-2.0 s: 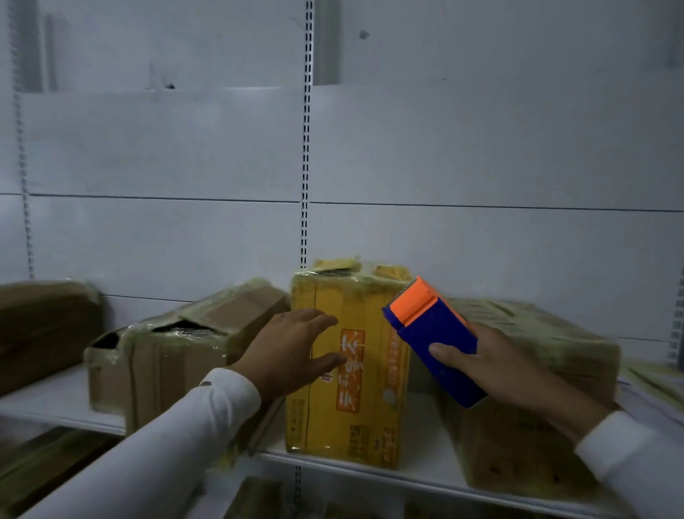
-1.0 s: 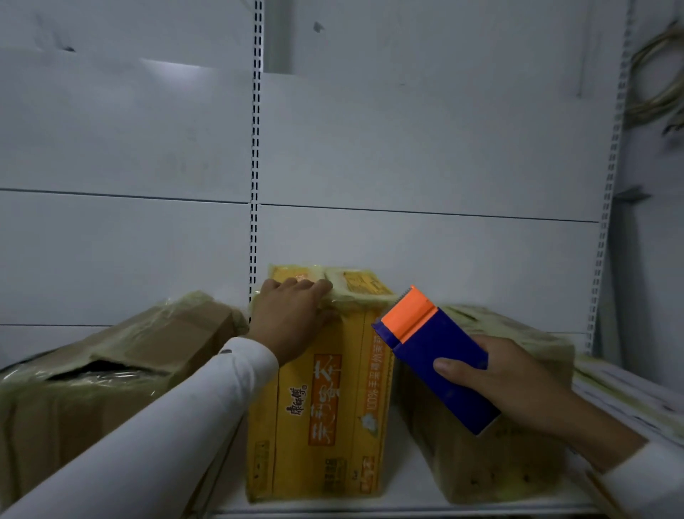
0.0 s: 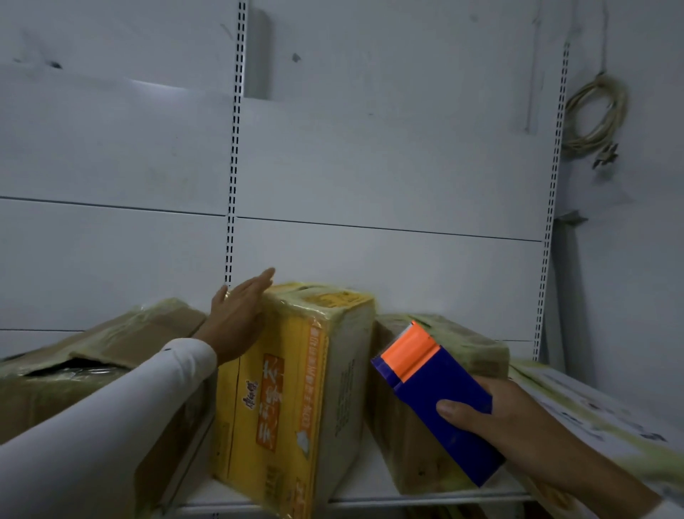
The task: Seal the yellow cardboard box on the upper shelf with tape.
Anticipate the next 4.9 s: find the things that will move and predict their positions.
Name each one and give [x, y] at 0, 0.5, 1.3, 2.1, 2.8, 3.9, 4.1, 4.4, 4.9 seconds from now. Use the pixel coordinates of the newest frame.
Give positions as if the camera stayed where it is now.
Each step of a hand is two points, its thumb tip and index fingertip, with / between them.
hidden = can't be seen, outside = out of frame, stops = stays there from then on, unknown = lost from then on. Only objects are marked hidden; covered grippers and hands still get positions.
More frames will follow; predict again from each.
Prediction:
blue and orange tape dispenser: [439, 400] [419, 403] [353, 430] [383, 447] [378, 338] [375, 276] [380, 279] stops
yellow cardboard box: [294, 398] [302, 400] [306, 396] [307, 369] stops
left hand: [275, 309]/[278, 275] [321, 332]/[316, 304] [260, 331]/[262, 298] [319, 414]/[328, 420] [243, 294]/[247, 304] [240, 285]/[237, 300] [247, 288]/[228, 291] [256, 274]/[257, 277] [276, 289]/[268, 272]
right hand: [442, 400]/[437, 406] [420, 402]/[416, 408] [357, 438]/[352, 426] [398, 473]/[381, 443] [397, 339]/[388, 335] [369, 274]/[377, 286] [371, 279]/[378, 289] stops

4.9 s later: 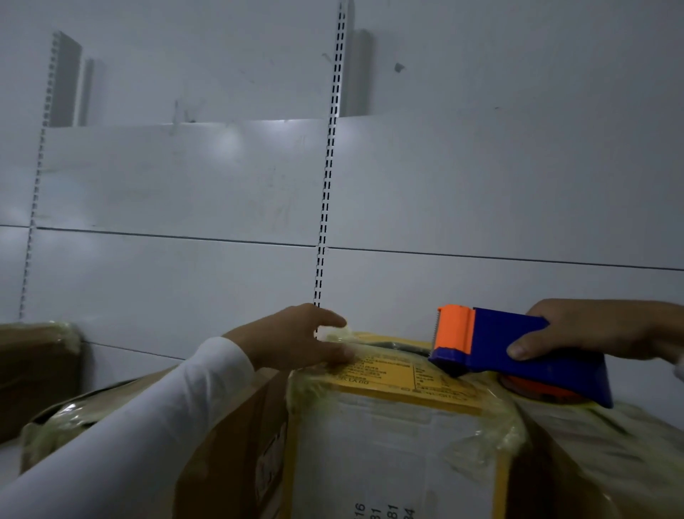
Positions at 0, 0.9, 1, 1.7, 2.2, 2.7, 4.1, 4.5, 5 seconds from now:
blue and orange tape dispenser: [517, 349] [488, 360] [533, 378] [552, 416] [574, 422] [594, 412] [561, 509] [430, 485] [400, 459]
yellow cardboard box: [400, 437] [325, 440] [323, 439] [340, 442] [332, 442] [359, 446] outside outside outside
left hand: [357, 346]/[351, 318] [340, 347]/[356, 332] [338, 346]/[354, 332] [470, 397]/[438, 385] [438, 413]/[408, 383] [384, 388]/[425, 367] [410, 414]/[417, 366] [338, 417]/[371, 397] [325, 399]/[328, 423]
right hand: [514, 356]/[514, 361] [482, 350]/[489, 370] [521, 368]/[528, 390] [518, 402]/[554, 425] [528, 420]/[580, 417] [551, 399]/[603, 418] outside/[547, 498] [416, 518]/[435, 481] [396, 483]/[406, 452]

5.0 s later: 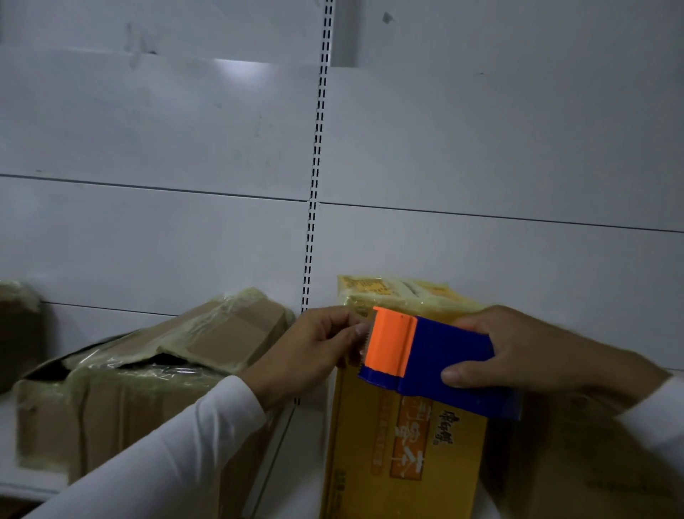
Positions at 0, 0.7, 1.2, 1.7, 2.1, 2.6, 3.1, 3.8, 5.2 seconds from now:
blue and orange tape dispenser: [438, 361] [544, 303] [528, 312] [515, 308] [513, 308] [511, 318] [501, 308] [532, 319] [580, 335]
yellow cardboard box: [408, 412] [408, 412] [408, 412] [408, 412] [408, 412] [451, 364] [428, 374] [416, 371] [416, 362]
left hand: [363, 327]/[368, 344] [326, 283]/[332, 301] [358, 297]/[337, 295] [348, 285]/[338, 297] [362, 294]/[364, 279] [407, 305]/[402, 270] [374, 297]/[375, 288] [376, 317]/[368, 293] [427, 303]/[398, 300]
right hand: [443, 374]/[437, 357] [545, 297]/[532, 305] [524, 312]/[522, 321] [513, 305]/[518, 314] [505, 308]/[515, 317] [497, 317]/[512, 324] [494, 309]/[503, 321] [530, 321]/[537, 331] [567, 331]/[581, 350]

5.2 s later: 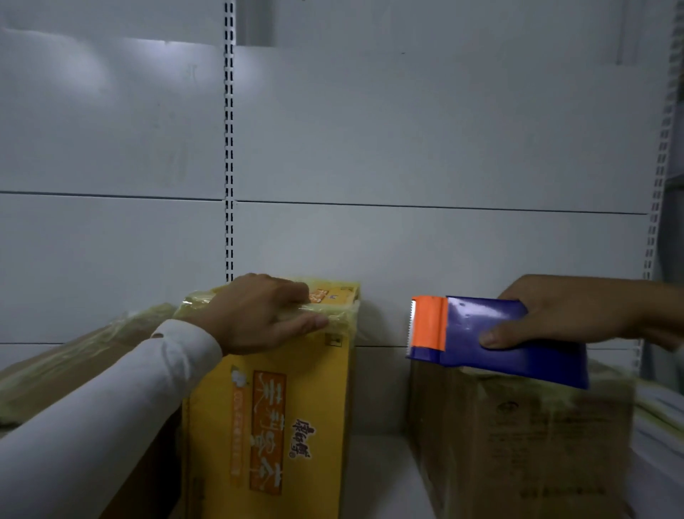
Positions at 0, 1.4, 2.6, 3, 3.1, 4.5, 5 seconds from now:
blue and orange tape dispenser: [495, 337] [476, 314] [502, 369] [461, 378] [450, 378] [418, 350] [439, 307]
yellow cardboard box: [269, 407] [303, 404] [347, 442] [316, 440] [312, 442] [291, 418] [291, 418]
left hand: [325, 314]/[307, 310] [301, 323]/[316, 310] [298, 321]/[312, 305] [256, 321]/[276, 296] [251, 319]/[272, 291] [176, 313]/[184, 324] [217, 310]/[219, 326]
right hand: [478, 336]/[500, 352] [449, 309]/[490, 319] [487, 368]/[514, 376] [446, 376]/[471, 384] [434, 375]/[459, 381] [416, 351]/[426, 352] [428, 306]/[437, 316]

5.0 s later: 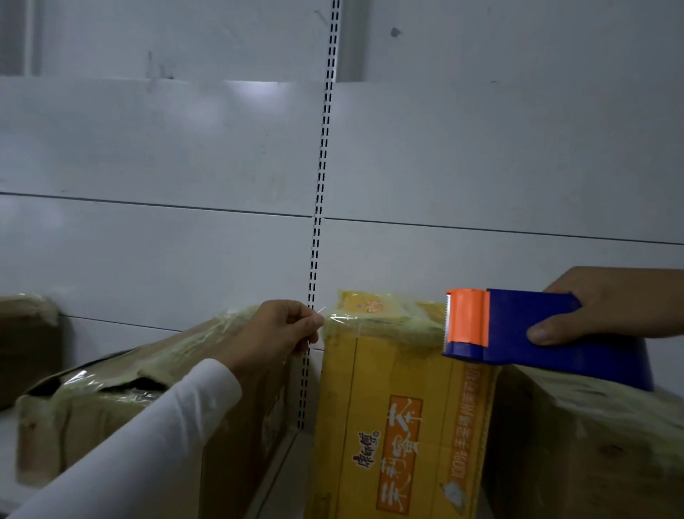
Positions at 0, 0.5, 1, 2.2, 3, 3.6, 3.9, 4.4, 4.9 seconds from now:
blue and orange tape dispenser: [543, 335] [534, 337] [520, 340] [559, 364] [568, 373] [551, 363] [554, 360] [555, 368] [480, 368]
yellow cardboard box: [403, 415] [403, 415] [405, 399] [365, 404] [358, 400] [352, 398] [360, 397] [370, 415] [372, 418]
left hand: [320, 316]/[321, 330] [361, 310]/[357, 299] [356, 317]/[360, 271] [387, 331]/[374, 284] [436, 344]/[438, 319] [456, 336]/[421, 333] [469, 331]/[435, 336] [446, 348]/[419, 314] [268, 389]/[263, 341]
right hand: [535, 333]/[537, 344] [528, 333]/[532, 345] [512, 338]/[525, 351] [552, 362]/[567, 376] [538, 370]/[574, 386] [519, 356]/[571, 364] [530, 354]/[576, 363] [540, 363]/[577, 377] [447, 364]/[499, 389]

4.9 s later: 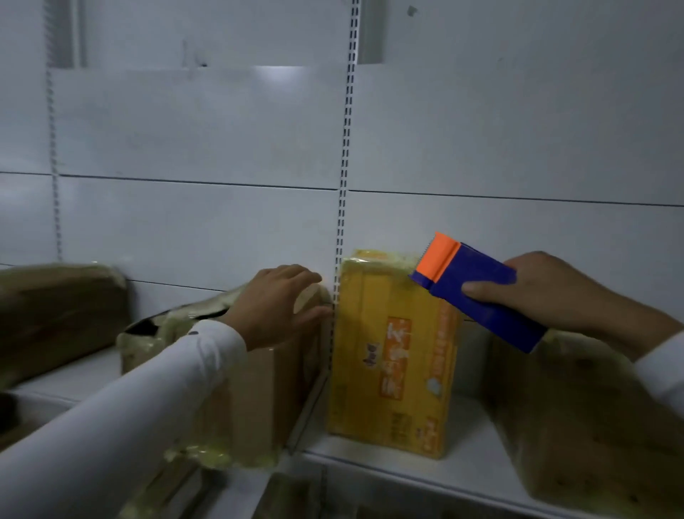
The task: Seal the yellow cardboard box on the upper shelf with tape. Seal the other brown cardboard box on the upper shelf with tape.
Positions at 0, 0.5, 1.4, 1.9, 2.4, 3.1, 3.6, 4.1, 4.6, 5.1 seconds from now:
blue and orange tape dispenser: [479, 291] [306, 315] [262, 295] [192, 305] [219, 297] [237, 309] [207, 315] [181, 330] [102, 341] [92, 338]
brown cardboard box with shipping label: [244, 380] [208, 363] [188, 357] [125, 347] [124, 345] [151, 354] [186, 355] [180, 351] [135, 341] [135, 341]
left hand: [323, 312]/[314, 282] [227, 330]/[233, 297] [191, 332]/[206, 319] [131, 316]/[145, 308] [137, 320]/[151, 312] [106, 311]/[142, 297] [129, 322]/[154, 290] [104, 306]/[131, 282] [90, 314]/[117, 299] [86, 305]/[87, 314]
right hand: [454, 289]/[493, 307] [290, 310]/[323, 325] [252, 290]/[274, 315] [186, 296]/[199, 313] [211, 291]/[231, 314] [221, 301]/[253, 327] [193, 309]/[222, 327] [166, 322]/[193, 337] [74, 343]/[123, 345] [71, 340]/[107, 339]

